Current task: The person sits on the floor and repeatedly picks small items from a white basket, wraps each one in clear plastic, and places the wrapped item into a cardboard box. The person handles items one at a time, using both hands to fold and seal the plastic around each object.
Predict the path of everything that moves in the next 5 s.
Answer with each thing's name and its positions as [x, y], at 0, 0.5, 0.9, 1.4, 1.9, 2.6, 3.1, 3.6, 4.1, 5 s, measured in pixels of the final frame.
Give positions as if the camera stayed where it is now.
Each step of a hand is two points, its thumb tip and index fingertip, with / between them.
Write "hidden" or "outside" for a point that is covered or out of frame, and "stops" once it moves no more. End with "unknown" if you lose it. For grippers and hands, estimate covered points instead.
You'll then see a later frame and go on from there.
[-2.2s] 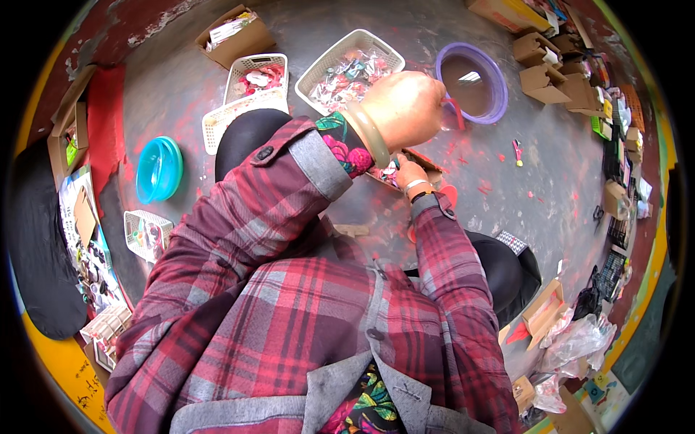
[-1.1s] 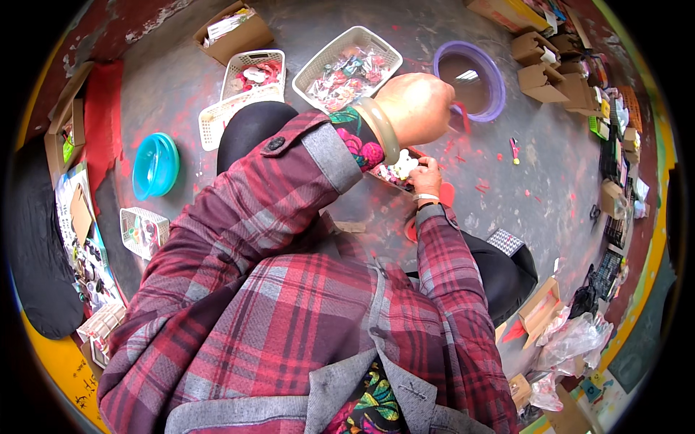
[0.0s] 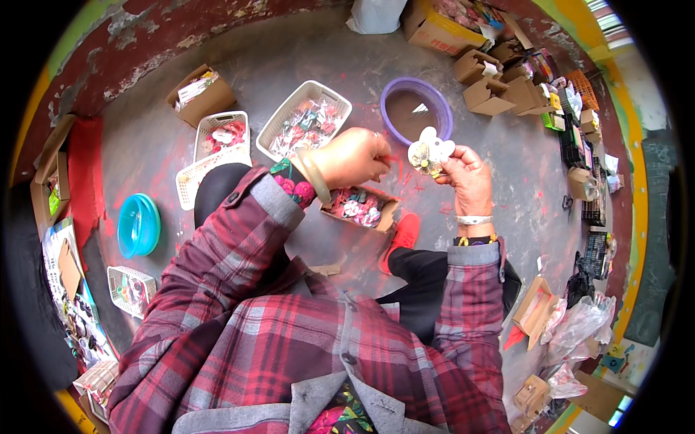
clear plastic bag with red strip: [393, 166] [401, 174] [399, 166] [379, 176] [384, 179] [383, 185] [390, 159] [409, 130] [405, 130] [405, 140]
butterfly hair clip: [425, 162] [428, 156] [429, 156] [429, 154] [429, 153] [423, 166] [460, 155] [468, 146] [455, 158] [439, 153]
white backing card: [431, 150] [445, 140] [451, 141] [433, 148] [432, 154] [424, 169] [410, 146] [401, 164] stops
left hand: [382, 170]/[387, 161] [396, 186]/[399, 176] [411, 147]/[409, 155] [409, 143]/[406, 158] [408, 150]/[402, 164] [401, 166]/[400, 171] [396, 139]/[388, 152] [396, 118]/[400, 131] [399, 123]/[401, 132] [400, 139]/[403, 141]
right hand: [445, 156]/[443, 148] [452, 150]/[448, 143] [448, 158]/[456, 151] [441, 170]/[441, 154] [449, 162]/[439, 151] [443, 168]/[430, 163] [476, 160]/[470, 156] [485, 159]/[476, 146] [478, 154]/[471, 145] [451, 160]/[452, 147]

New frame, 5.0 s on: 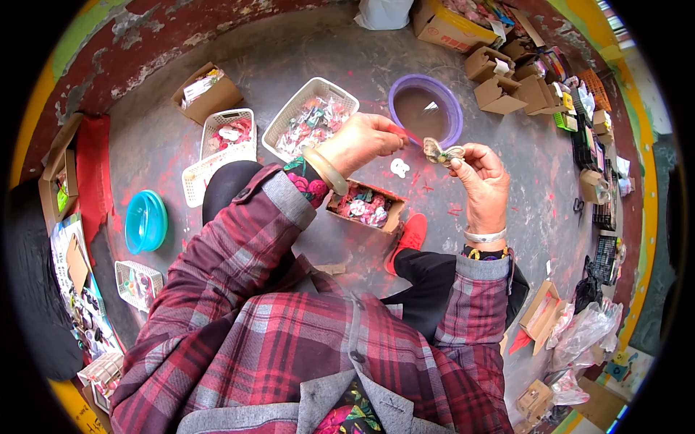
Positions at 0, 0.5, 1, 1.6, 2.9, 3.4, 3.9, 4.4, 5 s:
clear plastic bag with red strip: [408, 140] [406, 144] [409, 149] [414, 159] [408, 162] [403, 166] [403, 166] [402, 160] [408, 164]
butterfly hair clip: [443, 154] [443, 153] [431, 153] [420, 162] [416, 161] [402, 169] [402, 168] [405, 158] [411, 161]
left hand: [403, 138]/[406, 141] [404, 132]/[411, 142] [409, 146]/[412, 146] [413, 152]/[420, 151] [414, 145]/[421, 155] [415, 148]/[420, 158] [412, 143]/[420, 151] [406, 134]/[418, 143] [412, 138]/[423, 146]
right hand: [456, 161]/[457, 148] [462, 155]/[462, 143] [451, 159]/[451, 148] [434, 166]/[433, 156] [428, 163]/[434, 161] [418, 168]/[419, 161] [421, 167]/[419, 156] [422, 168]/[425, 153] [425, 165]/[428, 155]

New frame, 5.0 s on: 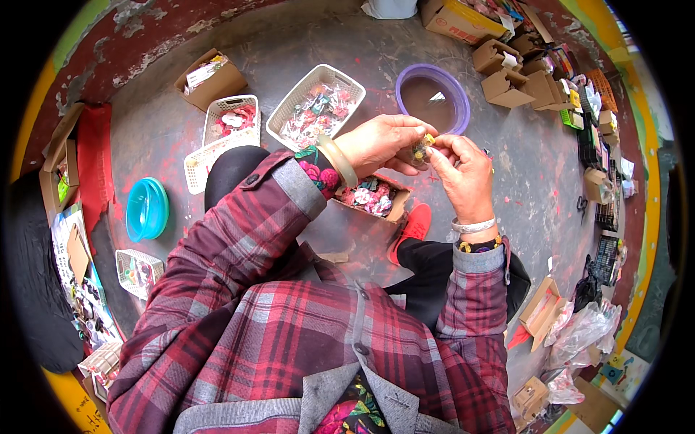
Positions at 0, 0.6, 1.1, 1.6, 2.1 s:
butterfly hair clip: [420, 150] [420, 150] [416, 148] [414, 151] [409, 158]
left hand: [422, 126]/[432, 135] [425, 131]/[430, 139] [424, 129]/[428, 136] [424, 134]/[427, 139] [422, 141]/[425, 142]
right hand: [435, 154]/[437, 145] [429, 162]/[434, 156] [428, 162]/[428, 150] [427, 165]/[427, 160] [421, 164]/[419, 157]

